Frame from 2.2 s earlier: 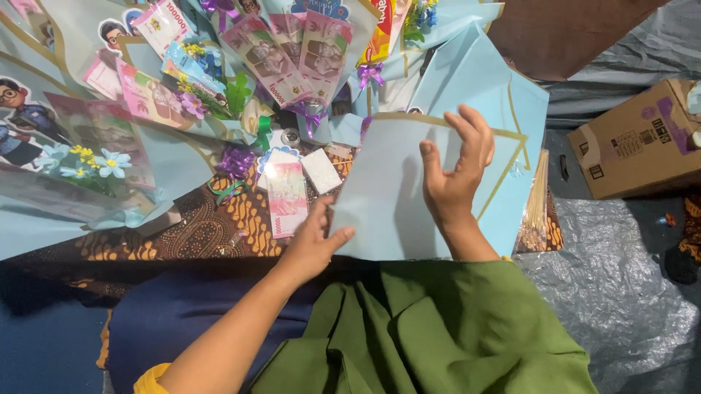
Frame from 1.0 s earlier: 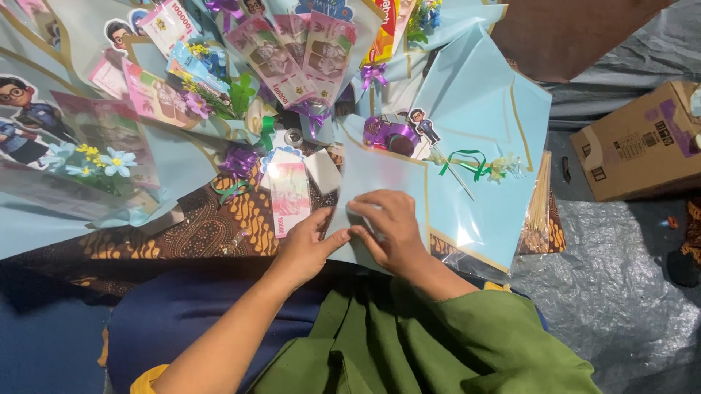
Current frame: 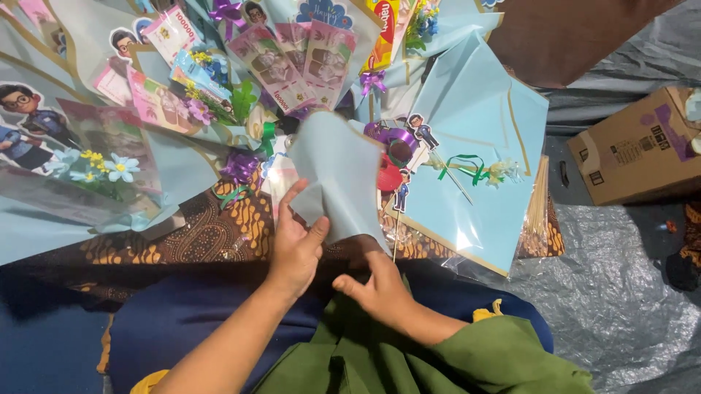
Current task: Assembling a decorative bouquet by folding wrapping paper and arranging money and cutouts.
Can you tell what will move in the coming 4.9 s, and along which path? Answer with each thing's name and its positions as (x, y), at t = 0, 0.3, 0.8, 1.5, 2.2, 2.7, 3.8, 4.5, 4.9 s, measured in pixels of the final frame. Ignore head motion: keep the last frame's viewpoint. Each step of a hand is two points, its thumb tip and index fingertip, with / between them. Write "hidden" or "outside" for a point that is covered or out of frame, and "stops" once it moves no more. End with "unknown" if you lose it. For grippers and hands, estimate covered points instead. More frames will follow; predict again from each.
light blue gold-edged wrapping sheet: (337, 184) (357, 207) (368, 191) (335, 182) (339, 184) (340, 185) (353, 185) (332, 173) (330, 176)
white foam block with brown tape: hidden hidden hidden (351, 226) (350, 219) (367, 203) (353, 220) (361, 205) (360, 208)
left hand: (329, 223)/(307, 182) (351, 237)/(329, 199) (346, 240)/(320, 187) (310, 210)/(333, 213) (352, 243)/(337, 224) (351, 252)/(321, 228) (357, 250)/(344, 233) (332, 221)/(339, 212) (351, 233)/(350, 212)
right hand: (332, 281)/(339, 248) (340, 265)/(352, 230) (352, 249)/(366, 246) (349, 245)/(353, 200) (351, 225)/(352, 201) (366, 211)/(365, 198) (402, 190)/(406, 185) (363, 219)/(366, 193) (372, 207)/(372, 198)

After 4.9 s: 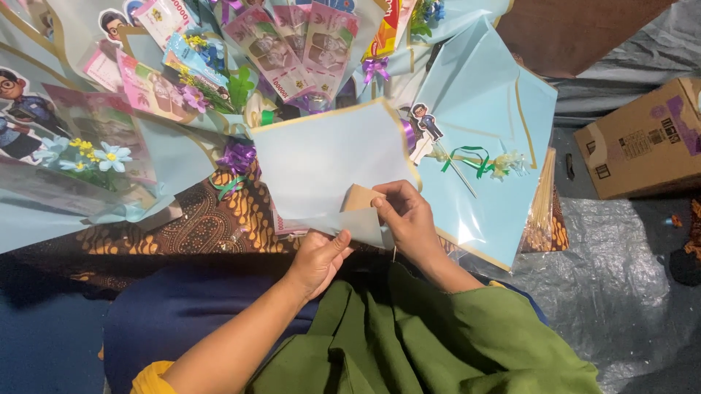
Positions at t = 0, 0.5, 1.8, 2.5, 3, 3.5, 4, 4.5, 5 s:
light blue gold-edged wrapping sheet: (332, 167) (331, 188) (349, 198) (345, 202) (340, 206) (379, 194) (403, 202) (314, 169) (318, 151)
white foam block with brown tape: (363, 201) (351, 208) (348, 218) (355, 215) (369, 235) (371, 239) (369, 232) (311, 177) (341, 196)
left hand: (353, 226)/(352, 205) (342, 223)/(341, 205) (328, 229)/(289, 218) (354, 242)/(335, 218) (365, 269)/(352, 225) (357, 268)/(360, 236) (371, 257)/(352, 224) (313, 198)/(301, 178) (351, 222)/(342, 198)
right hand: (374, 201)/(375, 191) (363, 206)/(360, 195) (356, 215)/(342, 203) (353, 223)/(346, 204) (423, 165)/(428, 149) (445, 166)/(449, 136) (468, 152)/(479, 141) (441, 164)/(420, 169) (357, 227)/(352, 208)

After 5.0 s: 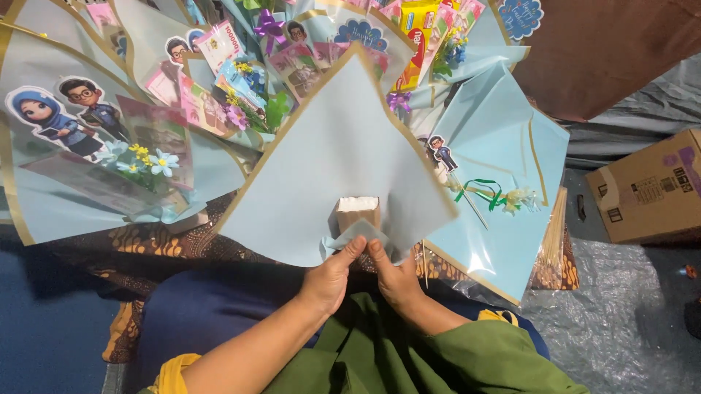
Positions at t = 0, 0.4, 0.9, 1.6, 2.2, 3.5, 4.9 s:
light blue gold-edged wrapping sheet: (340, 170) (391, 175) (356, 166) (353, 175) (363, 183) (369, 200) (368, 213)
white foam block with brown tape: (358, 213) (364, 212) (363, 211) (361, 218) (367, 221) (360, 232) (368, 226)
left hand: (366, 239)/(359, 215) (364, 235)/(351, 210) (361, 234)/(343, 208) (364, 241)/(344, 212) (368, 246)/(350, 220) (342, 223)/(319, 213) (371, 252)/(348, 240)
right hand: (371, 244)/(367, 225) (362, 246)/(374, 227) (355, 252)/(380, 222) (365, 234)/(380, 238) (405, 233)/(449, 184) (359, 259)/(362, 215) (365, 239)/(372, 230)

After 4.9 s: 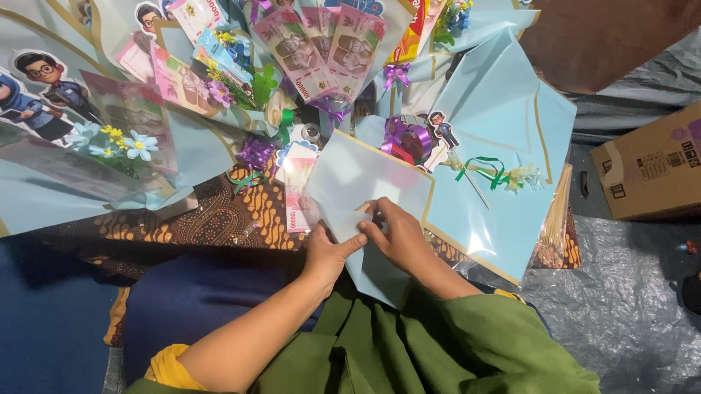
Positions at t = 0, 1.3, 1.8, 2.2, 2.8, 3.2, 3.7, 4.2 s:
light blue gold-edged wrapping sheet: (367, 197) (361, 220) (374, 192) (350, 184) (388, 202) (397, 224) (396, 232) (389, 240)
white foam block with brown tape: (367, 210) (370, 211) (370, 214) (351, 194) (371, 217) (374, 241) (373, 241) (383, 248)
left hand: (370, 237)/(346, 225) (361, 230)/(351, 207) (364, 232)/(349, 215) (342, 212)/(335, 192) (361, 227)/(345, 205) (367, 248)/(356, 199) (364, 239)/(357, 213) (370, 253)/(359, 211)
right hand: (363, 223)/(370, 214) (432, 174)/(410, 202) (436, 178)/(448, 159) (431, 190)/(414, 192) (454, 191)/(460, 177) (470, 201)/(459, 190) (437, 197)/(442, 196) (404, 214)/(401, 192)

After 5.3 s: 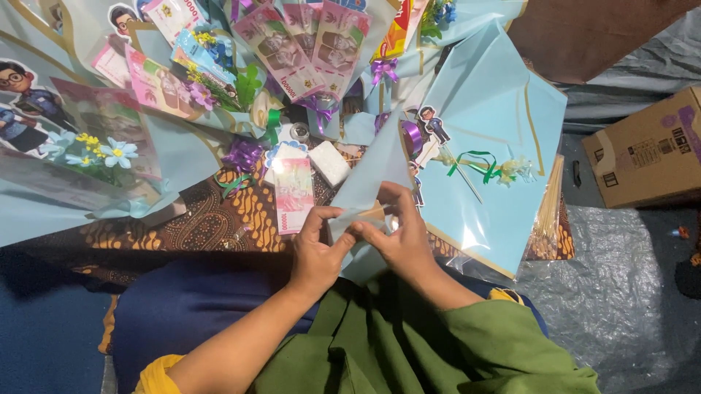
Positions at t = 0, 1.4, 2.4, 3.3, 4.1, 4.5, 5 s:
light blue gold-edged wrapping sheet: (376, 197) (368, 168) (415, 141) (401, 123) (403, 150) (407, 163) (395, 159)
white foam block with brown tape: (375, 213) (335, 186) (383, 180) (390, 179) (396, 193) stops
left hand: (362, 231)/(345, 217) (322, 205)/(305, 196) (372, 198)/(353, 195) (381, 201)/(363, 192) (384, 217)/(373, 201) stops
right hand: (351, 226)/(377, 186) (344, 284)/(341, 282) (366, 234)/(386, 215) (407, 206)/(434, 199) (403, 221)/(412, 205) (400, 216)/(473, 212) (441, 213)/(508, 212)

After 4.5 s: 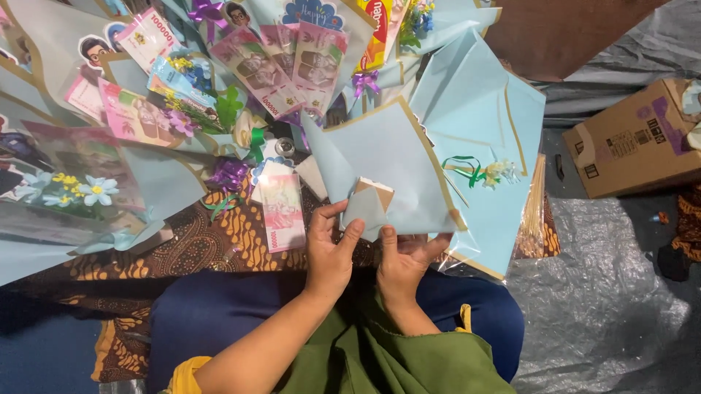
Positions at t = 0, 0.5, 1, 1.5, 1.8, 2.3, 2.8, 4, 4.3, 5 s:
light blue gold-edged wrapping sheet: (383, 170) (371, 167) (387, 180) (376, 189) (377, 191) (377, 190) (374, 188) (369, 195) (358, 199) (356, 200)
white foam block with brown tape: (372, 197) (377, 197) (383, 210) (373, 211) (373, 212) (377, 214) (374, 212) (370, 215) (367, 225) (365, 224)
left hand: (365, 223)/(349, 206) (366, 224)/(351, 205) (372, 235)/(354, 207) (364, 234)/(331, 212) (364, 239)/(328, 210) (359, 233)/(323, 205) (364, 234)/(354, 225) (348, 234)/(336, 223) (349, 236)/(321, 232) (360, 238)/(344, 226)
right hand: (381, 223)/(450, 214) (421, 217)/(484, 212) (385, 227)/(392, 206) (394, 215)/(387, 208) (396, 212)/(389, 210) (376, 222)/(388, 212) (379, 215)/(386, 207) (383, 218)/(384, 223) (365, 234)/(382, 226) (372, 226)/(374, 219)

